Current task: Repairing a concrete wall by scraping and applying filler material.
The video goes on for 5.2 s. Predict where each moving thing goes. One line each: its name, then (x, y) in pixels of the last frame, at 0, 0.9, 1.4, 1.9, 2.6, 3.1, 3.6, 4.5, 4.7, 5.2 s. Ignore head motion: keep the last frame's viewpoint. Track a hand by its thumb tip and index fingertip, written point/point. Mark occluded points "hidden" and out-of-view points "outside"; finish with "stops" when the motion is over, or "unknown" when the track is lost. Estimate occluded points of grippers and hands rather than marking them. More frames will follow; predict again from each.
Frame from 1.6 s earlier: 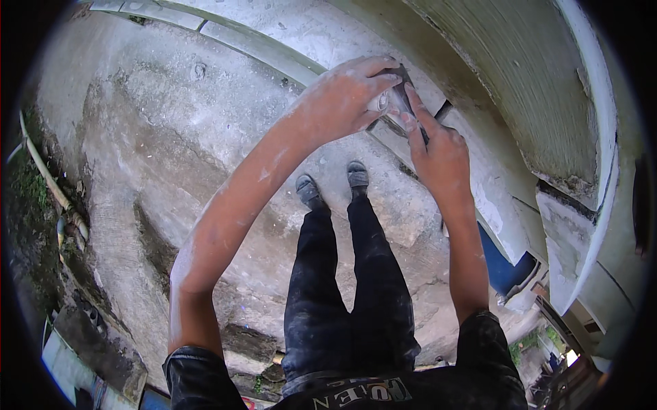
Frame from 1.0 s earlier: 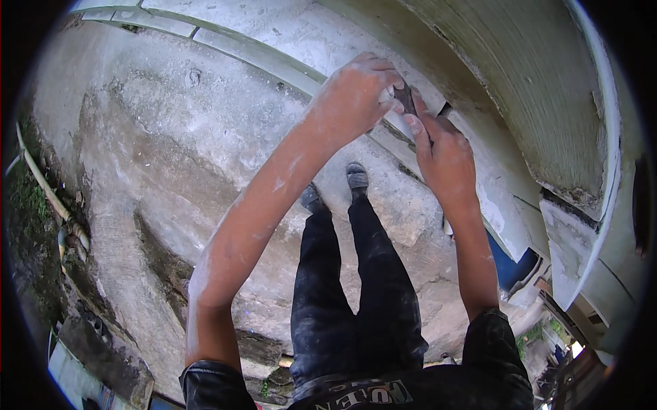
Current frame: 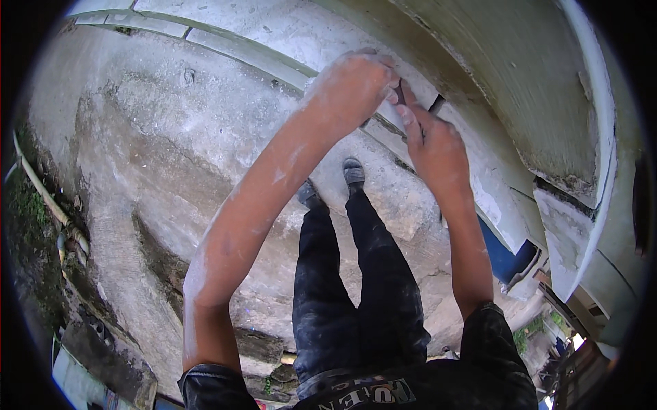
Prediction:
metal putty knife: (403, 102) (402, 95) (406, 92) (403, 97) (401, 96) (402, 84) (400, 95) (397, 80) (398, 88) (395, 86)
left hand: (378, 94)/(389, 87) (379, 85)/(385, 80) (381, 85)/(388, 81) (384, 84)/(386, 82) (380, 89)/(388, 81) (379, 81)/(388, 73) (378, 84)/(387, 77) (376, 76)/(383, 71) (379, 86)/(384, 81) (380, 88)/(380, 81)
right hand: (405, 116)/(407, 101) (404, 109)/(404, 90) (405, 106)/(408, 89) (406, 106)/(406, 97) (403, 109)/(404, 94) (404, 98)/(404, 80) (403, 103)/(402, 88) (401, 91)/(395, 65) (399, 97)/(393, 71) (400, 101)/(394, 74)

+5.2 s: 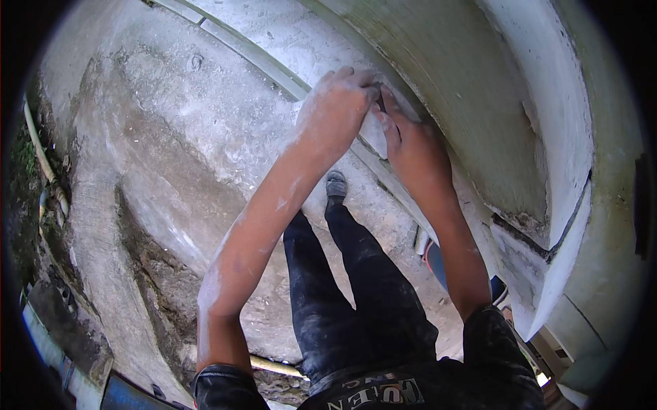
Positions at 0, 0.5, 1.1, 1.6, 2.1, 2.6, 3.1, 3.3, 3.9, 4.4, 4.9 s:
metal putty knife: (382, 107) (407, 137) (407, 127) (412, 138) (409, 139) (412, 135) (414, 135) (404, 112) (413, 157) (409, 145) (384, 120)
rolled sandpaper sheets: hidden hidden (326, 141) (330, 148) (332, 147) (335, 146) (336, 149) (325, 135) (348, 180) (263, 288) (189, 176)
left hand: (366, 106)/(369, 100) (361, 117)/(365, 105) (395, 140)/(398, 118) (398, 142)/(401, 122) (400, 146)/(400, 126) (402, 141)/(403, 121) (396, 137)/(400, 119) (396, 127)/(395, 108) (362, 168)/(362, 150) (242, 267)/(249, 253) (197, 173)/(191, 131)
right hand: (385, 122)/(384, 95) (412, 165)/(413, 130) (410, 149)/(411, 123) (413, 154)/(415, 129) (411, 158)/(412, 132) (413, 151)/(412, 124) (412, 149)/(414, 125) (408, 136)/(409, 113) (411, 185)/(421, 145) (401, 170)/(413, 141) (384, 135)/(393, 113)

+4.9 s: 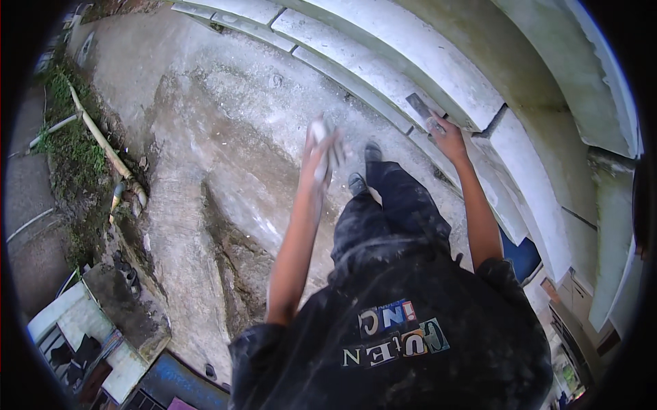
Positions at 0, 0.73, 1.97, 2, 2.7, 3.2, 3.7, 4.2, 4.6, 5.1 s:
metal putty knife: (426, 115) (405, 109) (416, 107) (416, 105) (415, 108) (415, 111) (419, 104) (417, 113) (420, 114) (419, 119)
rolled sandpaper sheets: (323, 138) (413, 49) (406, 91) (405, 90) (405, 92) (405, 99) (408, 90) (409, 100) (412, 103) (407, 101)
left hand: (334, 133)/(321, 117) (408, 61)/(428, 37) (408, 103)/(408, 89) (408, 104)/(407, 90) (409, 104)/(412, 90) (406, 104)/(411, 95) (410, 96)/(415, 87) (409, 106)/(414, 97) stops
right hand: (427, 124)/(431, 110) (402, 120)/(412, 108) (412, 113)/(419, 107) (412, 113)/(419, 107) (412, 118)/(417, 112) (413, 117)/(416, 113) (416, 112)/(418, 108) (415, 119)/(419, 114) (417, 119)/(423, 114) (416, 122)/(424, 116)

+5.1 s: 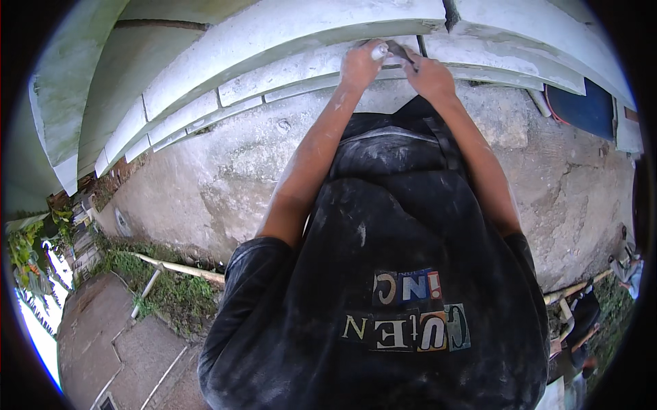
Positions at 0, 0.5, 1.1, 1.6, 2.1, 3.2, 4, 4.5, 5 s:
metal putty knife: (403, 55) (397, 53) (336, 71) (374, 63) (380, 65) (359, 63) (275, 112) (274, 115) (315, 86)
rolled sandpaper sheets: (378, 51) (316, 61) (301, 77) (290, 86) (279, 97) (250, 140) (284, 154) (299, 154) (306, 112)
left hand: (389, 55)/(378, 43) (325, 55)/(317, 54) (307, 73)/(299, 71) (297, 82)/(290, 81) (285, 93)/(278, 92) (251, 130)/(249, 132) (281, 139)/(284, 140) (294, 142)/(297, 141) (305, 104)/(289, 98)
right hand: (403, 62)/(405, 49) (387, 61)/(384, 57) (351, 72)/(351, 66) (358, 89)/(353, 83) (358, 83)/(363, 65) (341, 75)/(340, 69) (291, 113)/(284, 105) (277, 116)/(274, 111) (323, 88)/(305, 74)

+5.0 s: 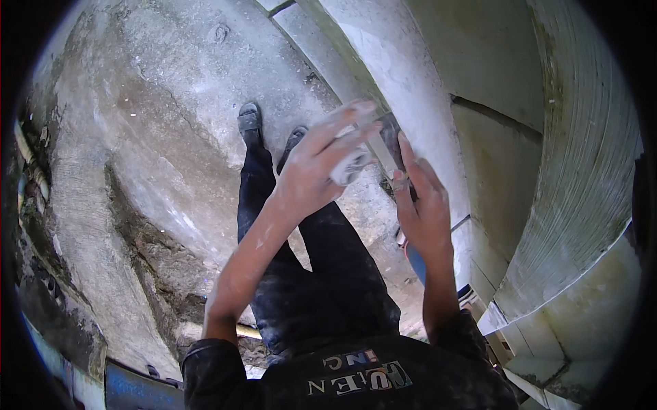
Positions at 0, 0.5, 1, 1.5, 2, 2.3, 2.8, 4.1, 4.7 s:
metal putty knife: (396, 156) (414, 132) (414, 137) (416, 126) (412, 123) (412, 120) (411, 143) (410, 128) (412, 130)
rolled sandpaper sheets: (350, 164) (395, 140) (396, 141) (396, 129) (390, 127) (390, 125) (392, 146) (388, 130) (394, 128)
left hand: (358, 147)/(363, 120) (378, 140)/(413, 114) (390, 140)/(409, 113) (388, 132)/(408, 106) (387, 133)/(402, 109) (388, 128)/(402, 106) (384, 137)/(403, 113) (387, 129)/(400, 110) (388, 133)/(406, 110)
right hand: (399, 173)/(411, 132) (412, 149)/(412, 118) (414, 148)/(408, 127) (415, 140)/(413, 120) (411, 141)/(409, 116) (411, 141)/(409, 109) (410, 152)/(412, 122) (402, 142)/(407, 115) (406, 142)/(414, 113)

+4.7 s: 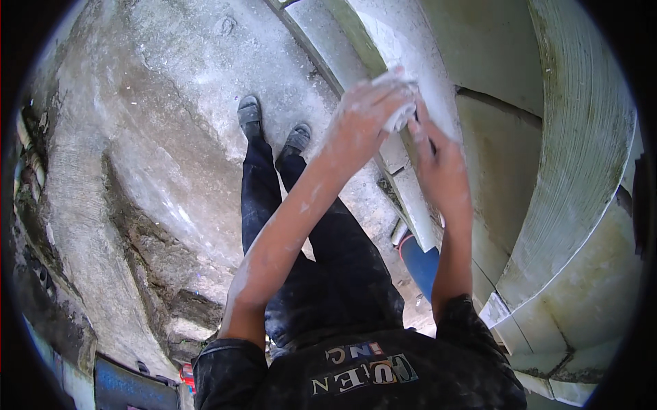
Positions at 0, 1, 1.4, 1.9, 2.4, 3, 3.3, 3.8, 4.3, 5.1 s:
metal putty knife: (417, 117) (424, 105) (424, 94) (424, 128) (421, 100) (414, 125) (404, 146) (386, 162) (392, 88) (391, 111)
rolled sandpaper sheets: (399, 115) (408, 100) (410, 88) (412, 123) (410, 94) (391, 121) (375, 140) (359, 113) (260, 52) (212, 107)
left hand: (393, 119)/(412, 97) (399, 105)/(418, 89) (403, 94)/(418, 79) (402, 110)/(419, 98) (402, 99)/(421, 83) (387, 120)/(405, 98) (376, 141)/(396, 117) (390, 130)/(392, 102) (295, 36)/(286, 19) (261, 67)/(242, 45)
right hand: (411, 128)/(418, 101) (417, 118)/(422, 94) (415, 110)/(420, 87) (418, 127)/(422, 106) (417, 118)/(420, 102) (399, 138)/(419, 92) (390, 168)/(407, 108) (371, 186)/(406, 144) (351, 113)/(398, 88) (344, 123)/(397, 108)

